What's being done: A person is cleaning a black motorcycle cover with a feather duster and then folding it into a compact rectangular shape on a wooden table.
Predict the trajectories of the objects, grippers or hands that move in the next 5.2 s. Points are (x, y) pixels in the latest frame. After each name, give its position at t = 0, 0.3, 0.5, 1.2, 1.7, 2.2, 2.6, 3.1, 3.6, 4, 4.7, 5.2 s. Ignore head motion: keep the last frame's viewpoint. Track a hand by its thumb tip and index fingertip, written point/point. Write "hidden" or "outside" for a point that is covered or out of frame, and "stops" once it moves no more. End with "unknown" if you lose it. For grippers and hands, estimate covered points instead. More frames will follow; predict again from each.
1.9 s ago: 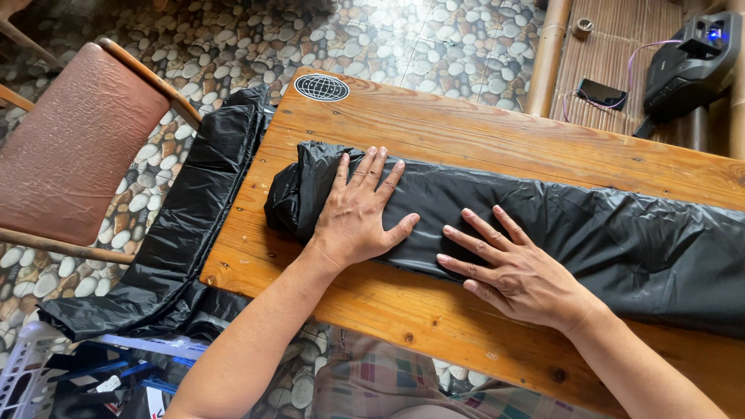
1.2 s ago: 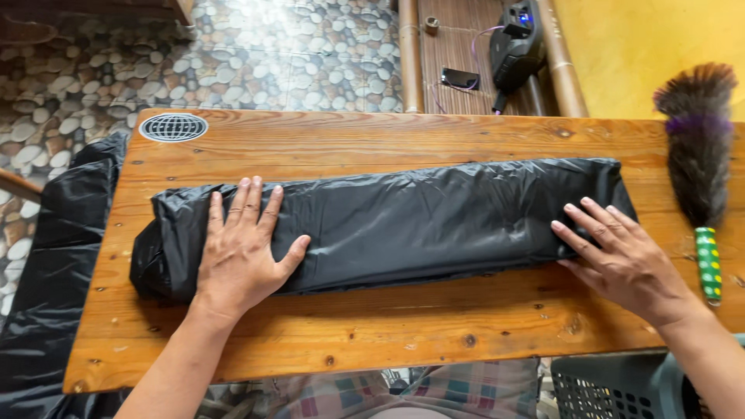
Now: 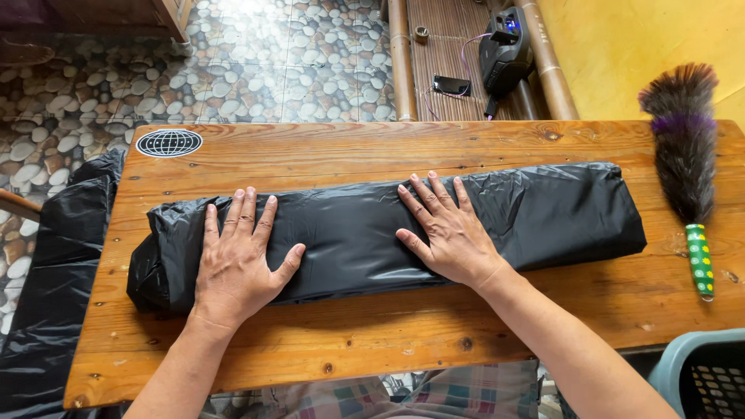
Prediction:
left hand: (303, 249)/(274, 201) (302, 250)/(273, 201) (302, 250)/(273, 202) (300, 245)/(270, 200) (253, 242)/(209, 199) (243, 241)/(208, 202) stops
right hand: (398, 234)/(398, 190) (401, 230)/(402, 188) (444, 210)/(453, 175) (512, 206)/(534, 179) (513, 208)/(536, 180) (520, 206)/(538, 180) (541, 205)/(558, 181) (575, 199)/(588, 182) (318, 234)/(331, 191) (428, 216)/(448, 180) (541, 200)/(559, 181) (309, 232)/(311, 191)

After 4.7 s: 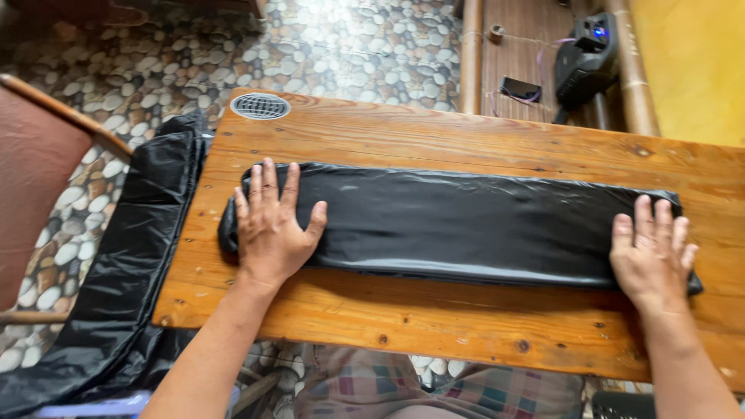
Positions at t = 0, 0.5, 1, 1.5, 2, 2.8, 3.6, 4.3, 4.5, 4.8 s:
folded black motorcycle cover: (454, 225) (467, 226) (457, 224) (453, 225) (455, 227) (457, 224) (460, 228) (464, 226) (470, 228) (470, 226)
left hand: (322, 207)/(295, 163) (322, 208)/(292, 166) (316, 206)/(292, 165) (304, 203)/(289, 166) (272, 209)/(227, 196) (272, 189)/(257, 185) (239, 210)/(244, 194) (325, 235)/(251, 202) (328, 247)/(264, 197) (322, 253)/(273, 200)
right hand: (623, 215)/(644, 199) (386, 207)/(394, 168) (320, 206)/(329, 172) (316, 212)/(322, 178) (316, 212)/(322, 178) (317, 212)/(323, 179) (317, 211)/(325, 178) (321, 213)/(326, 178) stops

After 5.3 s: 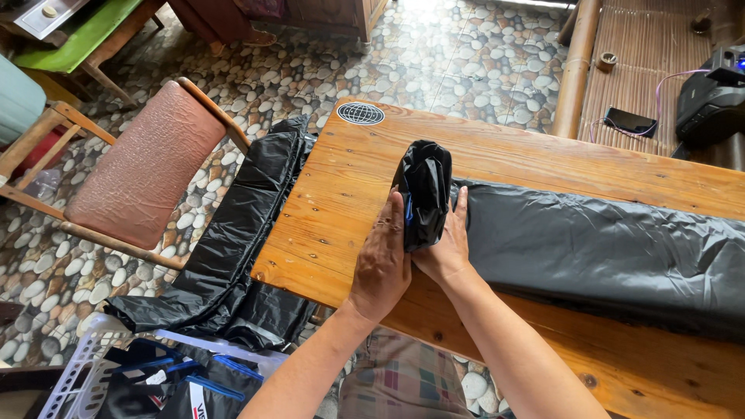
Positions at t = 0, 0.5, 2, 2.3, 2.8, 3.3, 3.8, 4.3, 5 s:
folded black motorcycle cover: (559, 247) (559, 247) (577, 251) (582, 253) (596, 252) (602, 256) (608, 260) (619, 262) (629, 264)
left hand: (403, 245)/(399, 198) (401, 240)/(420, 201) (468, 216)/(458, 181) (469, 224)/(457, 188) (465, 222)/(457, 187) (467, 218)/(461, 176) (438, 229)/(399, 221) (466, 240)/(421, 218) (449, 242)/(426, 209)
right hand: (412, 229)/(414, 191) (478, 177)/(460, 160) (479, 190)/(472, 164) (483, 191)/(483, 166) (460, 242)/(466, 203) (457, 242)/(462, 205) (458, 243)/(463, 205) (469, 247)/(468, 203) (476, 238)/(472, 204)

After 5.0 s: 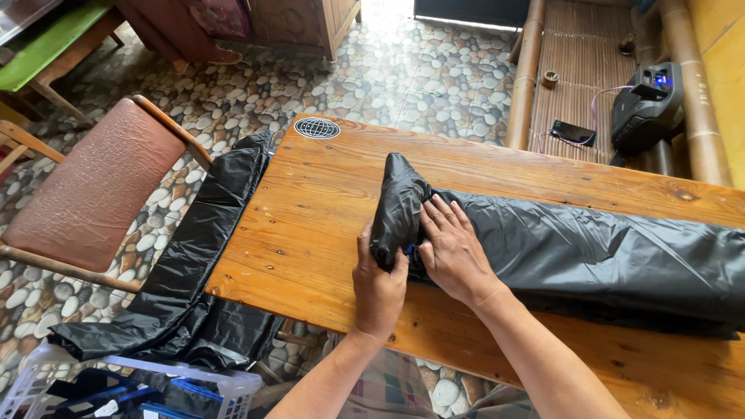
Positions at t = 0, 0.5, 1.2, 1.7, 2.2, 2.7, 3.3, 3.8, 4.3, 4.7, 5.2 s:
folded black motorcycle cover: (553, 256) (568, 255) (569, 259) (567, 261) (575, 259) (581, 261) (585, 253) (574, 255) (574, 263) (575, 266) (565, 268)
left hand: (396, 245)/(373, 215) (425, 253)/(412, 215) (427, 274)/(436, 224) (414, 264)/(435, 225) (427, 268)/(437, 218) (459, 175)/(447, 182) (508, 212)/(505, 187) (489, 227)/(536, 210) (525, 294)/(532, 236) (523, 285)/(531, 233) (520, 287)/(532, 234)
right hand: (423, 241)/(419, 209) (431, 247)/(438, 234) (459, 208)/(463, 193) (477, 209)/(488, 186) (477, 210)/(496, 180) (481, 212)/(500, 182) (479, 219)/(483, 196) (582, 324)/(593, 272) (591, 325)/(602, 291) (628, 301)/(646, 321) (622, 278)/(681, 250)

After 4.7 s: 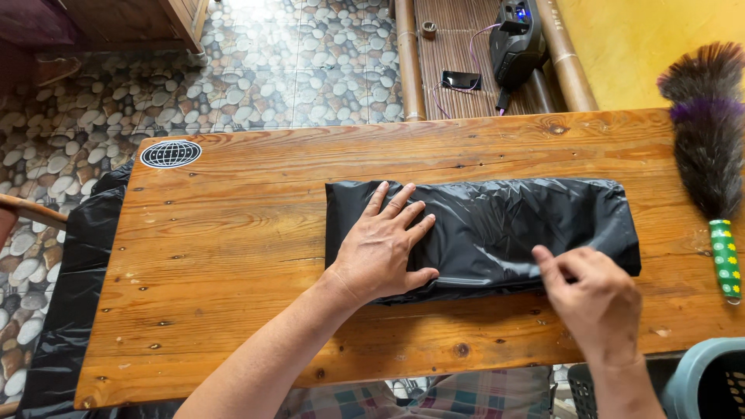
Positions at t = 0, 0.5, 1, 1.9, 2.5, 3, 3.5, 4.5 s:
folded black motorcycle cover: (481, 237) (474, 241) (472, 242) (486, 242) (494, 245) (496, 243) (492, 242) (482, 245)
left hand: (438, 274)/(433, 216) (436, 277)/(435, 217) (436, 284)/(435, 219) (431, 300)/(433, 224) (434, 240)/(422, 189) (417, 228)/(408, 193) (415, 235)/(443, 211) (450, 297)/(442, 219)
right hand: (534, 258)/(553, 271) (525, 235)/(567, 192) (522, 239)/(566, 194) (434, 241)/(465, 188) (433, 261)/(404, 255) (429, 268)/(399, 264) (469, 279)/(496, 215) (524, 224)/(557, 203)

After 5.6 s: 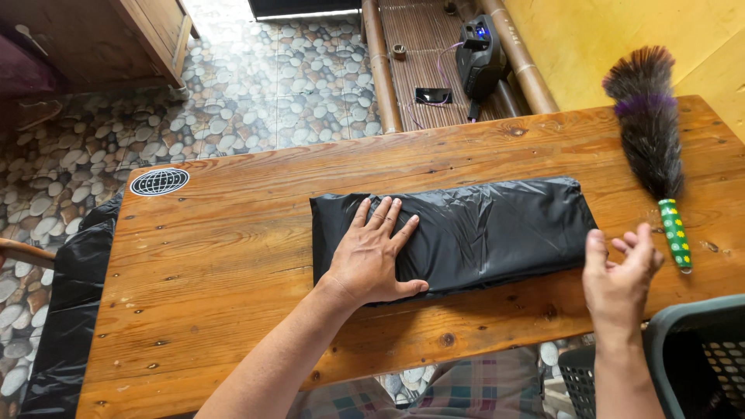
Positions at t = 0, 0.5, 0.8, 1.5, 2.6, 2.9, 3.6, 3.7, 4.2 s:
folded black motorcycle cover: (452, 240) (455, 237) (459, 235) (460, 230) (401, 239) stops
left hand: (428, 289)/(418, 217) (429, 287)/(417, 216) (430, 285)/(415, 216) (427, 288)/(410, 218) (424, 285)/(406, 215) (417, 266)/(391, 192) (407, 242)/(403, 204) (413, 243)/(404, 205) (418, 262)/(403, 209)
right hand: (592, 239)/(639, 227) (594, 255)/(579, 256) (561, 244)/(565, 246) (507, 238)/(519, 233) (482, 268)/(456, 217) (473, 272)/(426, 230) (434, 300)/(401, 258) (431, 306)/(398, 265) (455, 153)/(439, 151)

